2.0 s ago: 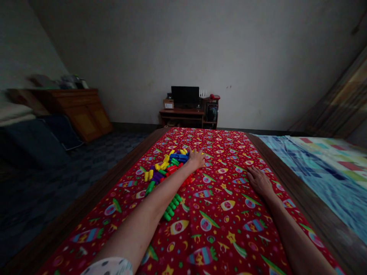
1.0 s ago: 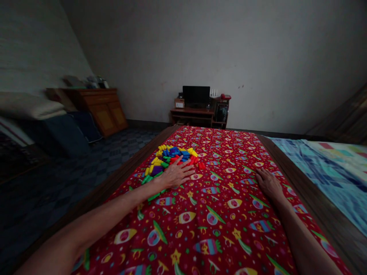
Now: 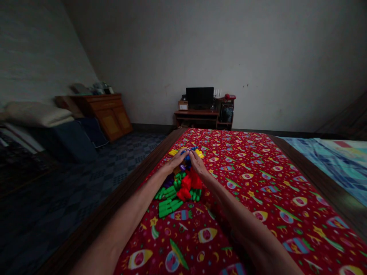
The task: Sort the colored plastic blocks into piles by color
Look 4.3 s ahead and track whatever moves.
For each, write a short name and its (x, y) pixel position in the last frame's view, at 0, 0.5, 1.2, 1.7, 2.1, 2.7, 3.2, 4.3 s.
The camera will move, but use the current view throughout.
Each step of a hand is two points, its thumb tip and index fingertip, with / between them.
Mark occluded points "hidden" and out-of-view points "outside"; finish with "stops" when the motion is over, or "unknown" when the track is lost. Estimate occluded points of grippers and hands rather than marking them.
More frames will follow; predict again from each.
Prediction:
pile of mixed colored plastic blocks: (181, 182) (183, 181) (185, 183) (185, 184) (190, 181) (186, 175) (190, 174) (218, 186)
left hand: (188, 151)/(188, 150) (183, 145)/(186, 147) (203, 148)/(206, 155) (171, 213)/(172, 179) (188, 166)/(188, 155) (177, 162)/(179, 157) (190, 147)/(193, 148) (207, 185)/(204, 169)
right hand: (189, 150)/(187, 149) (198, 147)/(197, 151) (207, 147)/(204, 149) (199, 165)/(190, 163) (197, 153)/(197, 161) (195, 204)/(187, 184) (226, 173)/(222, 165) (265, 165)/(249, 167)

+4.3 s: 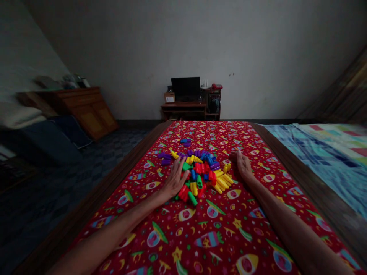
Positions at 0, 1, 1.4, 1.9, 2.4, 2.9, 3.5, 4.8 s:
pile of mixed colored plastic blocks: (198, 173) (202, 178) (208, 181) (206, 166) (204, 168) (202, 168) (202, 159) (200, 161)
yellow plastic block: hidden hidden hidden hidden hidden hidden (220, 166) (255, 147)
left hand: (188, 173)/(185, 159) (190, 133)/(192, 136) (216, 157)/(221, 156) (222, 198)/(232, 192) (184, 150)/(188, 146) (180, 149)/(183, 145) (206, 180)/(209, 164) (172, 155)/(175, 153)
right hand: (239, 150)/(228, 153) (238, 150)/(227, 154) (238, 150)/(227, 154) (236, 150)/(224, 152) (232, 149)/(223, 149) (221, 144)/(213, 146) (215, 175)/(215, 155) (224, 159)/(222, 157)

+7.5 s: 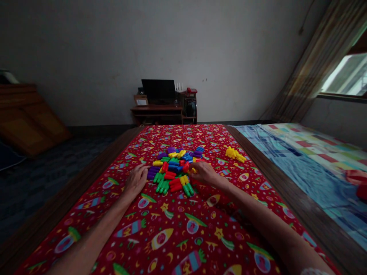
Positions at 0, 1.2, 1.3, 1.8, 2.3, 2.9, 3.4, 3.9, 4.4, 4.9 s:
yellow plastic block: (185, 180) (214, 150) (223, 154) (223, 156) (223, 156) (223, 156) (223, 156) (223, 156) hidden hidden
yellow plastic block: hidden hidden hidden hidden (205, 147) (233, 153) (233, 153) hidden hidden hidden
yellow plastic block: (181, 154) (181, 154) (181, 154) (181, 154) (181, 154) (181, 154) (181, 153) (234, 144) (233, 148) hidden
yellow plastic block: (173, 154) (173, 154) (173, 154) (173, 154) (173, 154) (173, 154) (173, 154) (173, 154) (173, 154) (184, 148)
right hand: (191, 173)/(190, 169) (214, 151)/(211, 148) (224, 148)/(222, 145) (195, 159)/(194, 160) (209, 146)/(206, 144) (233, 138)/(233, 142) (181, 155)/(178, 153) (231, 144)/(231, 142) (199, 139)/(198, 143) (185, 144)/(185, 148)

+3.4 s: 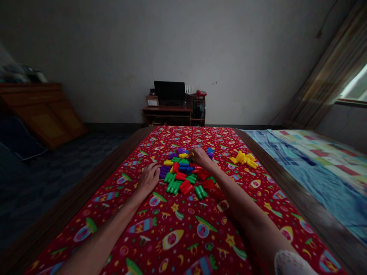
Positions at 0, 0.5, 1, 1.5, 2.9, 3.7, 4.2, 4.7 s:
yellow plastic block: (191, 154) (245, 148) (245, 152) hidden hidden hidden hidden hidden
yellow plastic block: (183, 156) (183, 156) (183, 156) (194, 149) (245, 155) hidden hidden hidden
yellow plastic block: (168, 163) (168, 163) (168, 163) (168, 163) hidden (184, 149) (205, 138) (243, 154)
purple plastic block: hidden hidden hidden (164, 172) (164, 172) (181, 162) (175, 178) (172, 174)
left hand: (158, 169)/(162, 168) (158, 169)/(161, 168) (159, 169)/(162, 168) (159, 169)/(162, 168) (159, 169)/(162, 167) (165, 167)/(166, 158) (177, 172)/(174, 169) (173, 170)/(171, 166)
right hand: (191, 157)/(188, 153) (242, 148)/(242, 146) (210, 141)/(209, 146) (196, 146)/(195, 149) (165, 163)/(163, 163) (188, 147)/(188, 145) (210, 138)/(209, 137) (250, 152)/(245, 150)

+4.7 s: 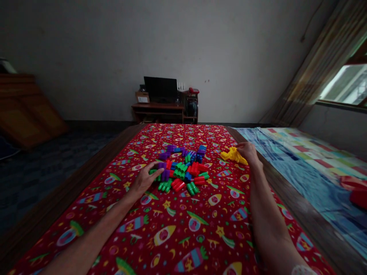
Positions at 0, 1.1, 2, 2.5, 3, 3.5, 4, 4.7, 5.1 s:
pile of mixed colored plastic blocks: (182, 170) (182, 170) (182, 170) (180, 171) (175, 179) (173, 188) stops
purple plastic block: (164, 173) (156, 170) (157, 171) (155, 171) hidden hidden hidden hidden hidden
red plastic block: hidden hidden hidden (201, 172) (201, 172) hidden hidden (202, 152) (202, 152)
left hand: (164, 168)/(163, 165) (152, 165)/(153, 160) (154, 165)/(154, 159) (146, 164)/(150, 159) (147, 163)/(150, 159) (154, 165)/(161, 163) (156, 166)/(163, 168) stops
right hand: (240, 149)/(235, 147) (165, 168)/(161, 167) (227, 146)/(226, 145) unknown

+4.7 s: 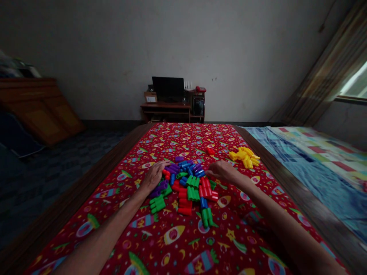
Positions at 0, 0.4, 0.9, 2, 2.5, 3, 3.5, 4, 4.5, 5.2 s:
red plastic block: (205, 189) (205, 189) (197, 170) (222, 157) stops
red plastic block: hidden hidden hidden (198, 170) (216, 154) (216, 154) (216, 154) (216, 154) hidden hidden
red plastic block: (213, 196) (213, 196) (213, 196) (213, 196) (213, 196) (216, 172) (217, 159) (212, 158) stops
red plastic block: (185, 207) (185, 207) (185, 207) (185, 207) (185, 207) (188, 207) (178, 177) (190, 177) (214, 153) (214, 153)
red plastic block: hidden hidden hidden (163, 177) (163, 177) (163, 177) (163, 177) (163, 177) (171, 177) (183, 177)
left hand: (165, 164)/(171, 168) (165, 164)/(171, 168) (183, 169)/(185, 168) (185, 176)/(187, 172) (177, 168)/(177, 164) (185, 208)/(193, 189) (181, 176)/(185, 161) (189, 184)/(190, 164) (174, 190)/(178, 180) (176, 172)/(179, 174)
right hand: (206, 173)/(210, 175) (203, 183)/(209, 183) (199, 166)/(201, 165) (196, 167)/(192, 168) (215, 157)/(214, 158) (209, 199)/(205, 195) (215, 159)/(214, 154) (196, 176)/(190, 172) (219, 154)/(216, 153) (191, 185)/(185, 183)

